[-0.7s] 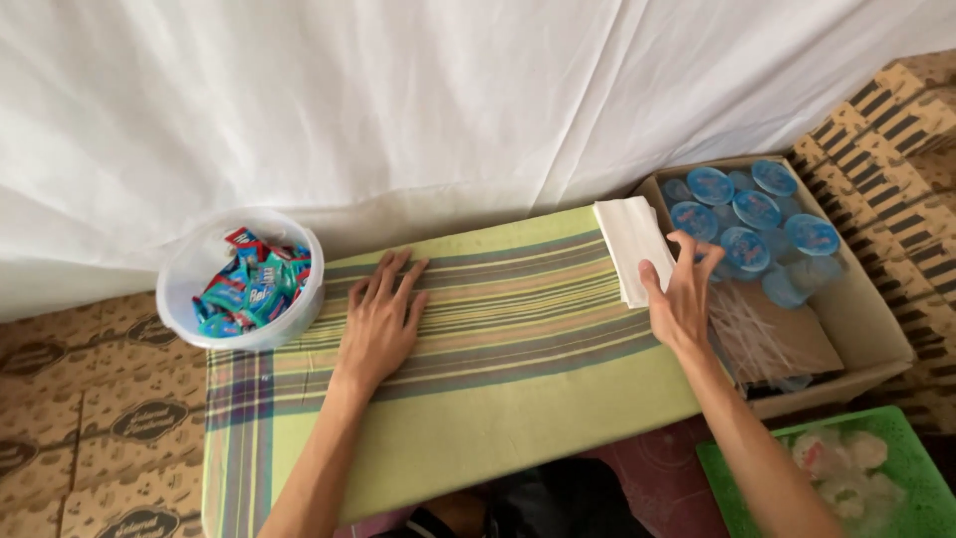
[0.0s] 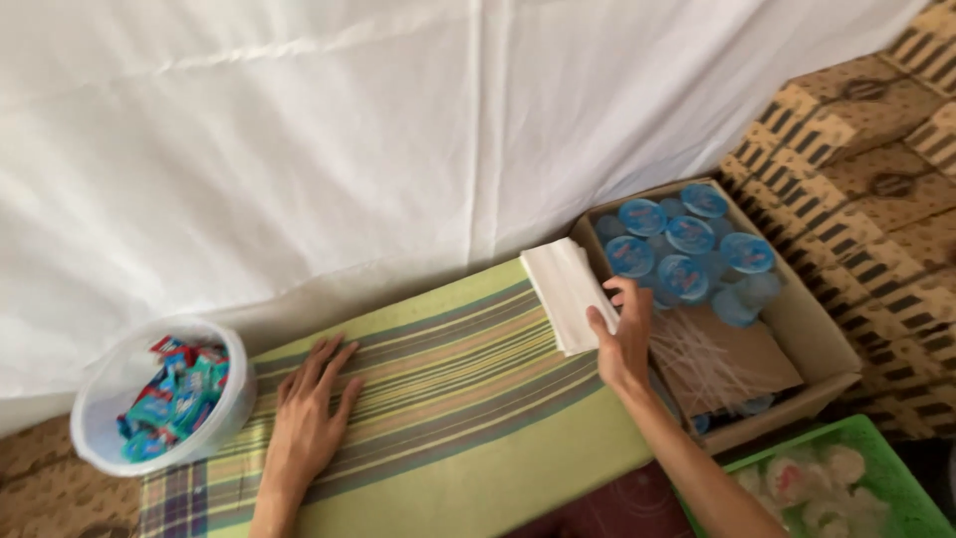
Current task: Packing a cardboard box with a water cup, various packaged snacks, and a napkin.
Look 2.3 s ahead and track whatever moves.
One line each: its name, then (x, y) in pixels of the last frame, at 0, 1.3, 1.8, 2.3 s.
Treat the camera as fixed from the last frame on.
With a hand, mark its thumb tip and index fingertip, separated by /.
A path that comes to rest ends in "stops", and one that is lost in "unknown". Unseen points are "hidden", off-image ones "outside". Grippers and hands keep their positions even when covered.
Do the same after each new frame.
right hand: (590, 309)/(604, 286) outside outside outside

